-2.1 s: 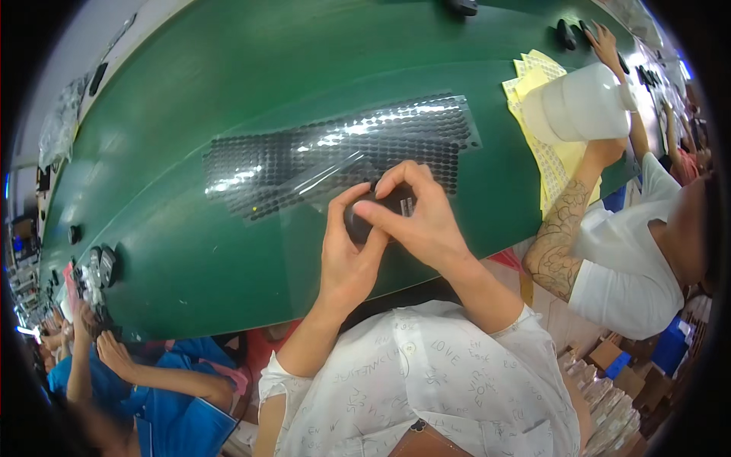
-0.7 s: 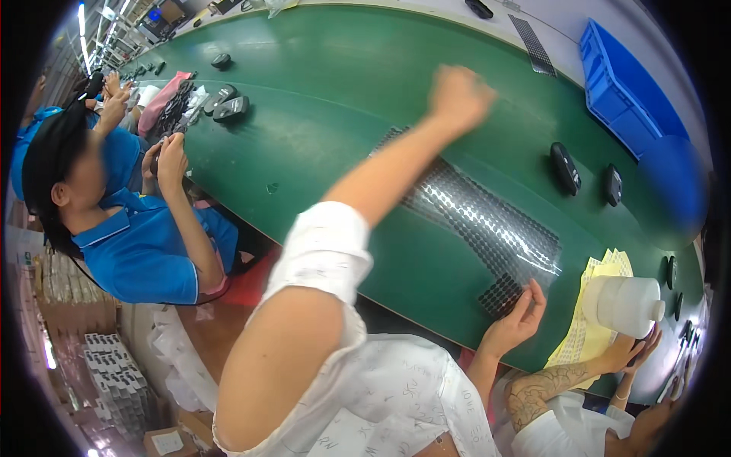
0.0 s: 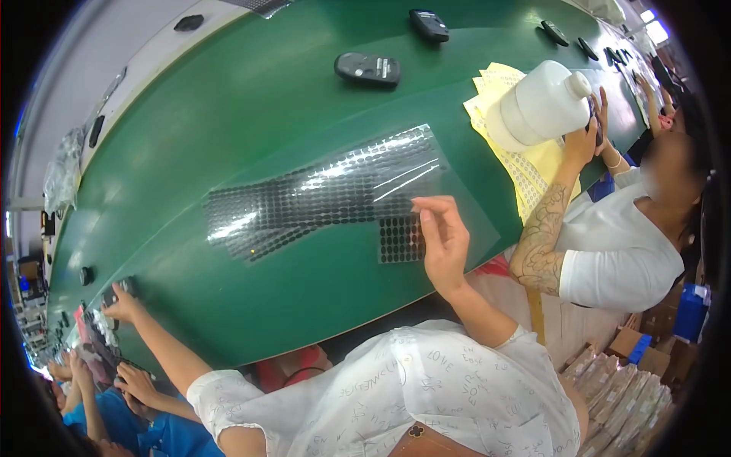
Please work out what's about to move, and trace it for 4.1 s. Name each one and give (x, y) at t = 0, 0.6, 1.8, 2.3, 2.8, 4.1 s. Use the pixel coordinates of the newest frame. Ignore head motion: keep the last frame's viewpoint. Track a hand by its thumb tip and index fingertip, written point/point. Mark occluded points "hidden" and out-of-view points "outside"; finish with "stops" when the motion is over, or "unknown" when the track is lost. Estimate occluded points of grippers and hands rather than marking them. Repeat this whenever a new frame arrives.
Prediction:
black computer mouse: (121, 290) (303, 305) (357, 299) (340, 270) (350, 272) (349, 270)
small clear sheet of black oval pads: (404, 231) (353, 260) (344, 266) (351, 275) (356, 268) (352, 265)
left hand: (113, 280)/(104, 301) (316, 327)/(313, 273) (370, 318)/(366, 275) (366, 283)/(350, 244) (368, 264)/(351, 235) (369, 264)/(348, 233)
right hand: (426, 212)/(417, 203) (388, 240)/(372, 224) (379, 261)/(378, 253) (379, 241)/(382, 235) (360, 244)/(365, 241) (354, 245)/(362, 242)

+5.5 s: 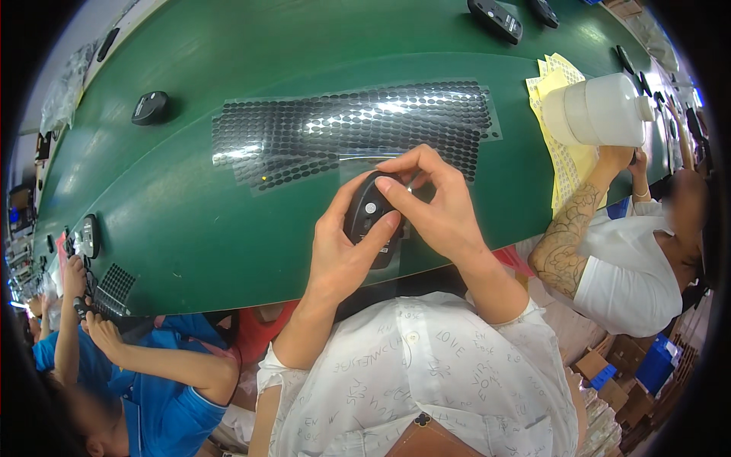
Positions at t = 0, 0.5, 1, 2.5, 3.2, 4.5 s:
black computer mouse: (373, 219) (373, 219) (375, 218) (382, 241) (363, 204) (377, 189)
small clear sheet of black oval pads: (377, 217) (377, 217) (377, 215) (365, 201) (355, 160) (336, 158)
left hand: (396, 217)/(378, 176) (394, 213)/(378, 177) (395, 212)/(378, 177) (402, 263)/(403, 211) (383, 200)/(353, 148) (382, 189)/(362, 161)
right hand: (384, 185)/(385, 173) (383, 176)/(382, 173) (383, 178)/(385, 173) (412, 196)/(414, 190) (425, 168)/(432, 165) (365, 186)/(372, 180)

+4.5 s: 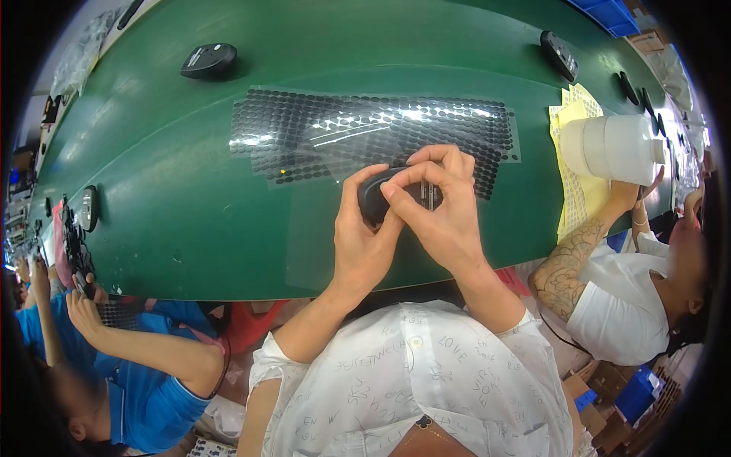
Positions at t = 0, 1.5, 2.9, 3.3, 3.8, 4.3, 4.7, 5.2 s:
black computer mouse: (397, 197) (394, 197) (272, 200) (368, 239) (390, 249) (385, 235) (383, 218) (387, 216)
small clear sheet of black oval pads: (360, 160) (356, 161) (413, 195) (402, 204) (395, 210) (388, 199) (409, 226) (404, 227)
left hand: (403, 198)/(385, 167) (402, 201)/(381, 169) (273, 225)/(276, 192) (381, 249)/(370, 198) (405, 267)/(410, 223) (401, 258)/(395, 215) (401, 217)/(388, 188) (406, 215)/(392, 187)
right hand: (387, 193)/(395, 187) (383, 187)/(398, 183) (443, 186)/(438, 165) (429, 193)/(424, 174) (432, 205)/(432, 197) (424, 210)/(423, 199) (423, 187)/(427, 183) (404, 193)/(409, 191)

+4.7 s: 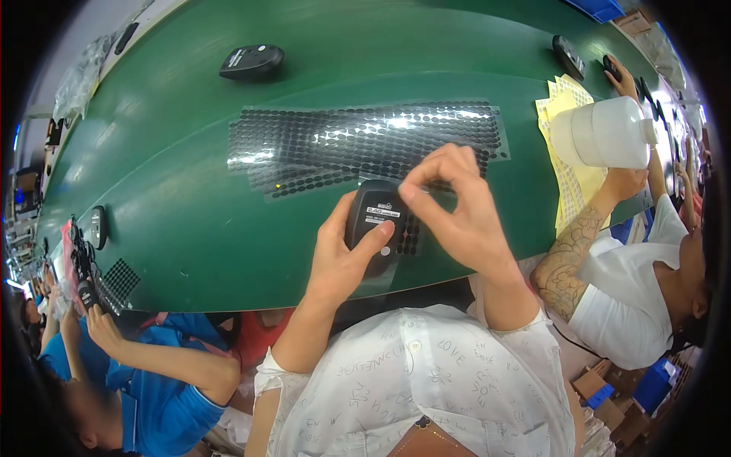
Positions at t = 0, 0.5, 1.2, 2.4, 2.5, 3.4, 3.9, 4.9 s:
black computer mouse: (375, 225) (378, 224) (378, 223) (376, 228) (376, 228) (388, 257) (363, 230) (386, 215)
small clear sheet of black oval pads: (400, 232) (396, 233) (393, 233) (403, 235) (404, 235) (381, 218) (393, 214) (383, 186)
left hand: (391, 223)/(379, 196) (396, 221)/(383, 195) (393, 225)/(380, 197) (391, 225)/(382, 200) (391, 228)/(382, 200) (400, 271)/(410, 225) (382, 236)/(357, 189) (395, 216)/(381, 183)
right hand: (409, 193)/(413, 188) (391, 200)/(396, 197) (384, 203)/(391, 199) (387, 184)/(385, 180) (391, 184)/(388, 178) (414, 214)/(418, 208) (418, 202)/(422, 194) (378, 206)/(385, 201)

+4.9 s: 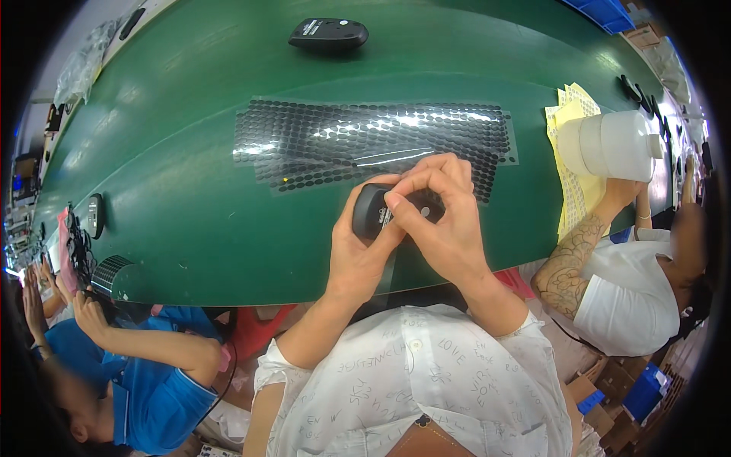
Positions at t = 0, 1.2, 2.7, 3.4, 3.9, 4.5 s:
black computer mouse: (395, 213) (391, 213) (259, 34) stops
black computer mouse: (96, 215) (96, 215) (96, 215) (143, 116) (368, 264) (388, 269)
small clear sheet of black oval pads: (394, 183) (390, 178) (420, 186) (402, 191) (391, 224) (389, 225)
left hand: (406, 214)/(392, 180) (401, 216)/(389, 184) (104, 141)/(87, 152) (144, 104)/(146, 111) (378, 279)/(364, 218) (387, 283)/(402, 239)
right hand: (389, 203)/(396, 198) (386, 198)/(398, 196) (440, 171)/(436, 164) (433, 176)/(428, 165) (428, 218)/(425, 202) (417, 227)/(418, 216)

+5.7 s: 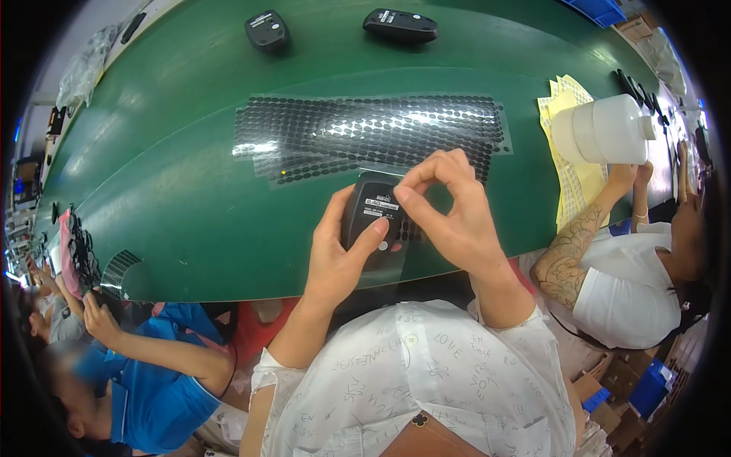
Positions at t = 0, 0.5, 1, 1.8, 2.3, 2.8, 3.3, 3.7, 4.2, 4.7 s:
black computer mouse: (372, 217) (377, 220) (377, 220) (378, 221) (382, 227) (375, 228) (377, 239) (379, 249) (377, 249) (354, 215)
small clear sheet of black oval pads: (396, 225) (388, 223) (389, 223) (389, 223) (392, 226) (393, 222) (388, 202) (389, 214) (393, 218) (390, 182)
right hand: (404, 194)/(406, 192) (390, 199)/(396, 196) (388, 200)/(393, 198) (384, 189)/(385, 176) (381, 189)/(390, 185) (396, 183)/(396, 177) (409, 199)/(408, 187) (412, 214)/(415, 205) (412, 221)/(417, 209) (414, 202)/(422, 197)

